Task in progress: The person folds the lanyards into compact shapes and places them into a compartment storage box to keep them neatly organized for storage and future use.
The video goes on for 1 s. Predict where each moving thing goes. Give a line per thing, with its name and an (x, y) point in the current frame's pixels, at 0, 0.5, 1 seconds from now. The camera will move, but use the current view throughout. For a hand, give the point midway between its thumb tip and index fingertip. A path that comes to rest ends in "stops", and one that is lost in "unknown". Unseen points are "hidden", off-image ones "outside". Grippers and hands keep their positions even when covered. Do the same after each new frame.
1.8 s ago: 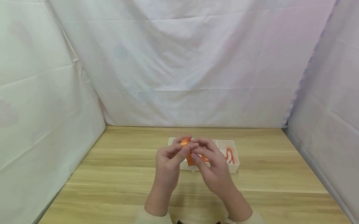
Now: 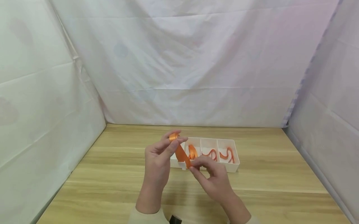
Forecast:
right hand: (190, 170) (183, 167) (186, 170)

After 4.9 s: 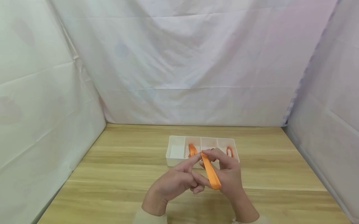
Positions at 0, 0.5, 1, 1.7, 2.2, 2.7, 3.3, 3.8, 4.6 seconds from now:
orange lanyard with white clip: (210, 170) (212, 170) (210, 173) (192, 150) (192, 150) (192, 152) (191, 158) (195, 156) (199, 158)
left hand: (206, 169) (204, 166) (206, 165) (187, 149) (187, 142) (185, 140) (189, 144) (195, 150) (197, 152)
right hand: (204, 160) (205, 160) (206, 161) (197, 164) (192, 167) (194, 167) (195, 173) (194, 166) (200, 157)

